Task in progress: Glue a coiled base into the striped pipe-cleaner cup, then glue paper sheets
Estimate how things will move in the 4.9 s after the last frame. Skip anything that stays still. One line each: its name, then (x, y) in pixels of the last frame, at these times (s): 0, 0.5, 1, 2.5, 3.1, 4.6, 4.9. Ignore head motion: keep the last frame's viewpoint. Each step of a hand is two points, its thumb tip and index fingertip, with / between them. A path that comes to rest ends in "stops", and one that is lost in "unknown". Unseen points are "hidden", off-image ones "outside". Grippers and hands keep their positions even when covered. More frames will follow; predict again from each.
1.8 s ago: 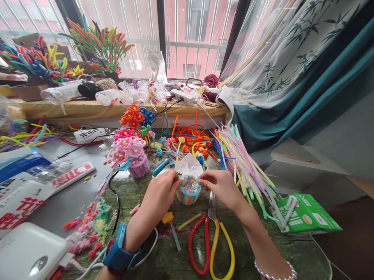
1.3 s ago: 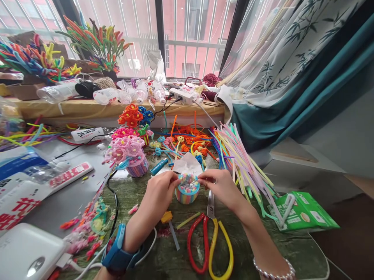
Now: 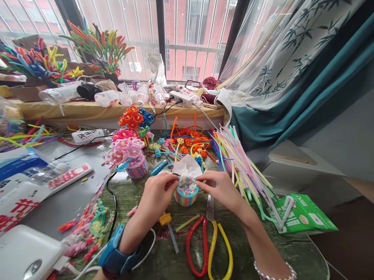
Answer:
striped pipe-cleaner cup: (186, 193) (186, 193) (187, 193) (174, 169) (180, 172) (187, 197) (186, 198)
pink and blue coiled base: (187, 191) (187, 191) (188, 191) (187, 198) (196, 186) (186, 187) (186, 188)
left hand: (177, 183)/(181, 184) (177, 182)/(182, 184) (177, 180)/(180, 183) (163, 159)/(171, 159) (173, 168)/(168, 158) (190, 193)/(186, 173) (187, 185)/(184, 194)
right hand: (195, 183)/(192, 183) (195, 183)/(190, 183) (194, 183)/(194, 185) (189, 205)/(186, 189) (194, 183)/(196, 182) (195, 179)/(193, 175) (192, 185)/(190, 190)

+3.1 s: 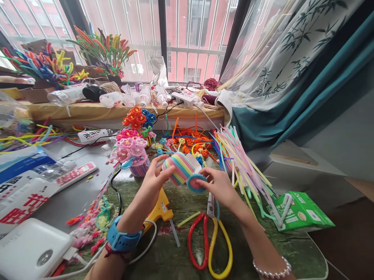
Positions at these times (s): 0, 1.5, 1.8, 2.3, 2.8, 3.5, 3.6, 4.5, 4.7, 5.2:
striped pipe-cleaner cup: (182, 169) (188, 193) (188, 194) (188, 164) (193, 164) (195, 169) (192, 171) (188, 184) (185, 187) (190, 175)
pink and blue coiled base: (197, 184) (188, 184) (188, 185) (189, 176) (191, 178) (186, 178) (183, 174) (179, 182) (176, 189) (187, 177)
left hand: (176, 164)/(171, 156) (191, 189)/(188, 171) (188, 182)/(186, 190) (186, 176)/(185, 161) (184, 178)/(186, 172) (182, 174)/(177, 172) (180, 170)/(175, 169) (179, 170)/(178, 166) (182, 172)/(182, 174) (178, 166)/(182, 166)
right hand: (196, 181)/(197, 180) (196, 176)/(195, 173) (193, 182)/(191, 187) (200, 169)/(205, 154) (202, 167)/(192, 160) (194, 184)/(203, 151) (190, 189)/(196, 154) (187, 199)/(185, 171) (187, 201)/(183, 179) (192, 194)/(201, 165)

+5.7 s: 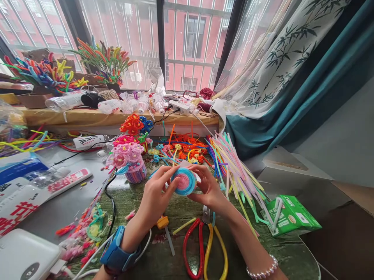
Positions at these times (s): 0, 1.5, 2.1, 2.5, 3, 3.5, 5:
pink and blue coiled base: (183, 181) (184, 168) (184, 167) (185, 167) (185, 169) (184, 168) (190, 174)
left hand: (179, 179)/(183, 167) (181, 190)/(184, 167) (180, 192)/(180, 165) (181, 194)/(179, 164) (182, 193)/(180, 167) (177, 192)/(179, 168) (177, 187)/(190, 174)
right hand: (187, 197)/(190, 172) (189, 188)/(194, 168) (186, 204)/(192, 170) (186, 204)/(191, 171) (187, 204)/(192, 170) (187, 207)/(191, 162) (189, 188)/(200, 162)

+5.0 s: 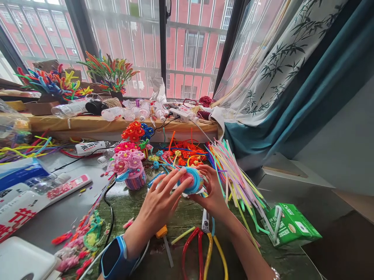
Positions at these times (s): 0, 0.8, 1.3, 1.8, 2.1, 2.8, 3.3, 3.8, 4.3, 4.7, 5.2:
striped pipe-cleaner cup: (192, 182) (185, 185) (184, 187) (191, 183) (187, 185) (190, 185) (186, 188) (187, 188) (186, 188) (186, 189) (183, 185)
pink and blue coiled base: (189, 180) (185, 174) (185, 174) (189, 182) (185, 188) (184, 188) (185, 175) (186, 172) (187, 172) (186, 174) (182, 183)
left hand: (177, 193)/(190, 180) (185, 198)/(177, 168) (179, 197)/(179, 168) (179, 187)/(176, 166) (187, 196)/(177, 166) (190, 198)/(186, 173) (193, 209)/(181, 168) (187, 200)/(183, 173) (186, 198)/(181, 171) (184, 198)/(183, 176) (172, 181)/(174, 167)
right hand: (189, 194)/(200, 168) (185, 200)/(195, 169) (188, 198)/(192, 171) (188, 199)/(198, 170) (186, 200)/(196, 173) (188, 199)/(197, 175) (184, 198)/(192, 172) (189, 194)/(195, 173) (191, 194)/(196, 177) (190, 196)/(197, 178) (185, 198)/(193, 189)

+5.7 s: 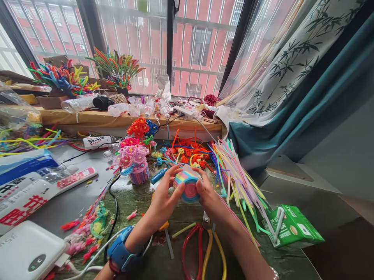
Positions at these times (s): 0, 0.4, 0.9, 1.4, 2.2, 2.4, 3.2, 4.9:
striped pipe-cleaner cup: (189, 181) (187, 180) (187, 187) (186, 188) (193, 188) (194, 189) (192, 190) (185, 200)
pink and blue coiled base: (190, 191) (188, 191) (187, 194) (186, 194) hidden hidden (201, 185) (194, 183)
left hand: (184, 183)/(180, 168) (185, 184)/(183, 168) (181, 182)/(185, 172) (181, 183)/(184, 173) (183, 199)/(189, 171) (184, 201)/(190, 170) (200, 206)/(193, 171) (178, 184)/(195, 175)
right hand: (199, 181)/(193, 171) (191, 187)/(194, 174) (193, 182)/(194, 177) (190, 184)/(185, 177) (190, 203)/(194, 176) (191, 206)/(195, 177) (198, 176)/(185, 181) (206, 188)/(192, 172)

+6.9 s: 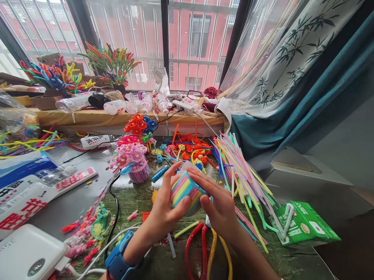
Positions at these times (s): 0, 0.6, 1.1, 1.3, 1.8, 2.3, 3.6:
striped pipe-cleaner cup: (185, 192) (183, 193) (190, 188) (193, 187) (200, 182) (199, 184) (190, 176)
pink and blue coiled base: (196, 182) (198, 183) (200, 184) (197, 184) (194, 181) (194, 184) (191, 162)
left hand: (191, 196)/(181, 165) (192, 197)/(180, 165) (197, 206)/(181, 168) (195, 206)/(180, 168) (183, 193)/(192, 173) (185, 195)/(198, 174) (183, 188)/(180, 167)
right hand: (198, 199)/(190, 175) (194, 204)/(184, 180) (200, 207)/(203, 157) (185, 207)/(193, 163) (193, 190)/(197, 164) (194, 188)/(194, 167) (195, 177)/(187, 171)

